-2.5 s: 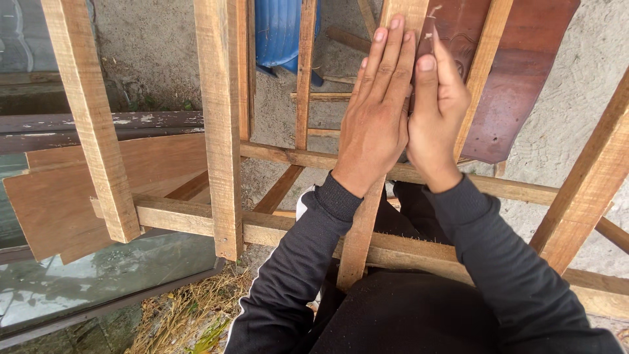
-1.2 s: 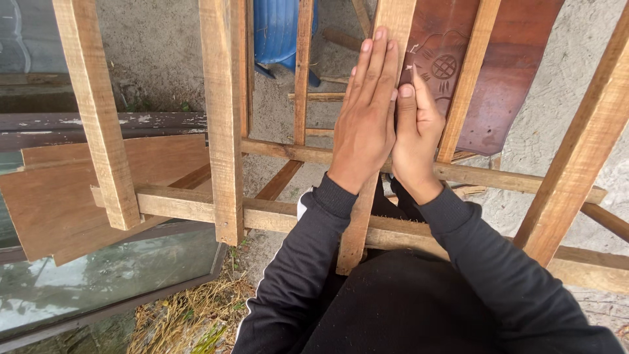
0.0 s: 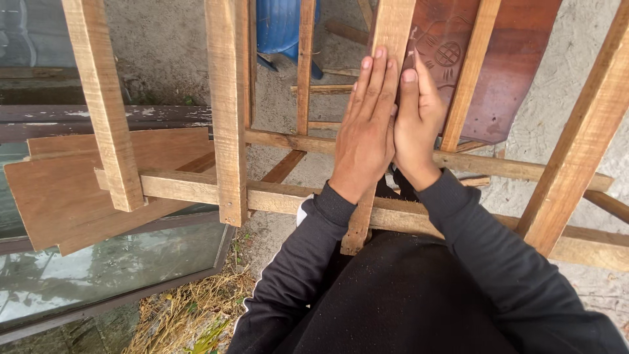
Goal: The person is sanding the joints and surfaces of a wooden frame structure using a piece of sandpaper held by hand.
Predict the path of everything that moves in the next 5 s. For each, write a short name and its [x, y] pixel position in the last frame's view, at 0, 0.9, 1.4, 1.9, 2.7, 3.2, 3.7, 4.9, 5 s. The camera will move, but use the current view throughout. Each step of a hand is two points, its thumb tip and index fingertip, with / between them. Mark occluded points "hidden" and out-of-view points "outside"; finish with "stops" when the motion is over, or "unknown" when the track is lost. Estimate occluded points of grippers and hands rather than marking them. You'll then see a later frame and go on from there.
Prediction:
folded reddish-brown sandpaper: [407, 63] [408, 78] [412, 63] [412, 50] [413, 22] [415, 14] [414, 0] hidden hidden
left hand: [391, 104]/[393, 60] [389, 128]/[388, 84] [391, 110]/[390, 64] [392, 92]/[393, 45] [391, 61]/[392, 11] [399, 39]/outside [403, 17]/outside [387, 66]/[384, 15] [387, 66]/[383, 15]
right hand: [410, 86]/[410, 61] [407, 97]/[409, 72] [409, 80]/[417, 53] [408, 78]/[413, 50] [412, 43]/[416, 15] [415, 13]/outside [417, 8]/outside outside outside

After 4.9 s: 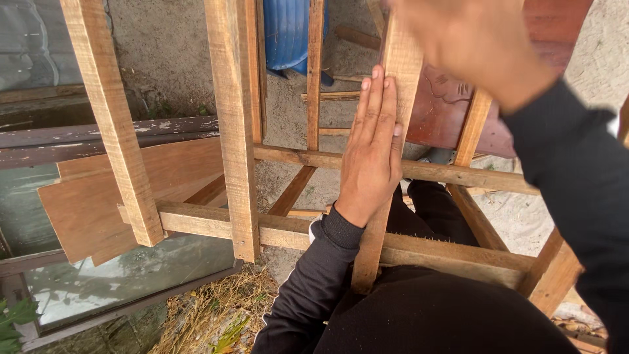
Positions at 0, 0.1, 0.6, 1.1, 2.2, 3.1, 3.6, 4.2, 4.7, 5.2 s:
folded reddish-brown sandpaper: hidden hidden [397, 41] [385, 48] [388, 88] [396, 178] [396, 162] [391, 171] [397, 172] [403, 171]
left hand: [393, 127]/[388, 81] [392, 127]/[387, 81] [387, 126]/[376, 81] [375, 166]/[357, 129] [376, 195]/[360, 160] [383, 159]/[376, 124] [381, 154]/[381, 123] [381, 173]/[378, 144] [377, 194]/[372, 165] [374, 198]/[380, 168]
right hand: [424, 3]/[423, 7] outside/[431, 5] [398, 54]/[387, 33] [390, 87]/[382, 68] [392, 122]/[383, 104] [396, 180]/[401, 153] [396, 178]/[400, 153] [389, 189]/[393, 157] [395, 189]/[398, 159] [401, 193]/[405, 163]

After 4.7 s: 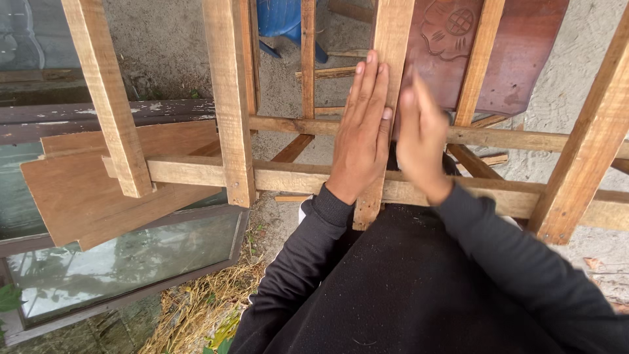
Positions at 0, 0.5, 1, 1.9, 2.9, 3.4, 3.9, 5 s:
folded reddish-brown sandpaper: [405, 84] [410, 89] [392, 161] [396, 170] [402, 169] [408, 177] [478, 180] [497, 167]
left hand: [385, 106]/[380, 65] [381, 114]/[388, 69] [383, 123]/[383, 86] [382, 136]/[388, 102] [383, 138]/[390, 107] [379, 136]/[385, 104] [378, 133]/[385, 100] [394, 147]/[389, 116]
right hand: [404, 100]/[405, 72] [409, 112]/[411, 84] [393, 158]/[397, 132] [393, 183]/[398, 159] [404, 176]/[392, 155] [410, 199]/[405, 179] [461, 191]/[468, 172] [480, 185]/[482, 163]

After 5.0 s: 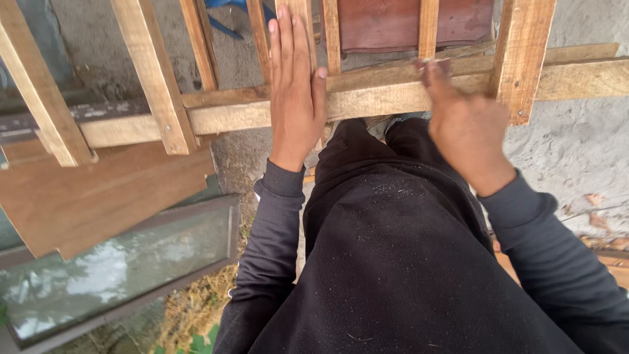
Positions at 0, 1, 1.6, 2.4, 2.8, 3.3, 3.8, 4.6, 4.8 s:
folded reddish-brown sandpaper: [433, 69] [345, 84] [410, 51] [322, 85] [314, 93] [310, 66] outside outside outside
left hand: [317, 66]/[296, 26] [302, 64]/[282, 19] [281, 53]/[255, 10] [283, 60]/[269, 10] [281, 62]/[263, 8] [289, 40]/outside [292, 14]/outside outside outside
right hand: [422, 93]/[419, 71] [368, 90]/[358, 79] [390, 75]/[394, 50] [335, 113]/[320, 82] [317, 85]/[310, 58] [312, 47]/[296, 38] outside outside outside

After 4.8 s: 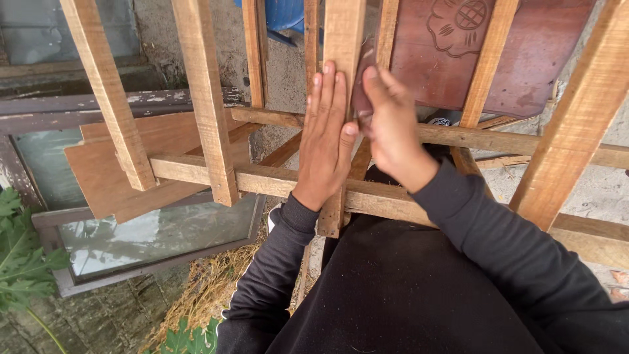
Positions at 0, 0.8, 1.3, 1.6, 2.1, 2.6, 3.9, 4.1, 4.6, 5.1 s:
folded reddish-brown sandpaper: [363, 84] [362, 76] [366, 74] [371, 5] [370, 8] [367, 30] [358, 109] [352, 79] [355, 89] [356, 111]
left hand: [350, 122]/[337, 72] [354, 85]/[341, 38] [356, 81]/[342, 33] [354, 81]/[341, 36] [363, 40]/outside [362, 14]/outside [347, 85]/[333, 40] [346, 119]/[332, 75] [340, 114]/[331, 70] [350, 116]/[334, 71]
right hand: [374, 78]/[354, 72] [376, 57]/[352, 69] [377, 49]/[355, 44] outside/[357, 16] outside/[353, 14] [378, 15]/[359, 12] [365, 82]/[347, 81] [366, 79]/[344, 98] [365, 91]/[343, 100] [364, 82]/[342, 85]

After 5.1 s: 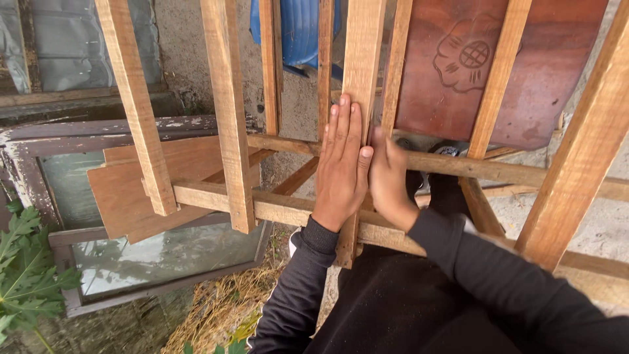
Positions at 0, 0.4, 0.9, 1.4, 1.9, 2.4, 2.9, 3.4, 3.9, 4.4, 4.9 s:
folded reddish-brown sandpaper: [372, 140] [370, 157] [363, 183] [365, 193] [359, 221] [413, 234] [440, 249] [434, 243] [494, 231] [488, 241] [486, 250]
left hand: [368, 146]/[353, 105] [358, 148]/[345, 107] [347, 171]/[340, 136] [346, 175]/[336, 144] [346, 172]/[338, 143] [348, 172]/[340, 144] [355, 171]/[348, 140] [414, 225]/[408, 192] [460, 240]/[457, 208] [462, 235]/[462, 208] [462, 236]/[469, 211]
right hand: [380, 114]/[359, 116] [377, 138]/[360, 135] [373, 149]/[355, 152] [364, 195]/[367, 210] [370, 233]/[373, 221] [411, 239]/[412, 219] [438, 256]/[441, 238] [449, 257]/[454, 243] [491, 241]/[497, 234] [492, 259]/[488, 247] [472, 270]/[470, 246]

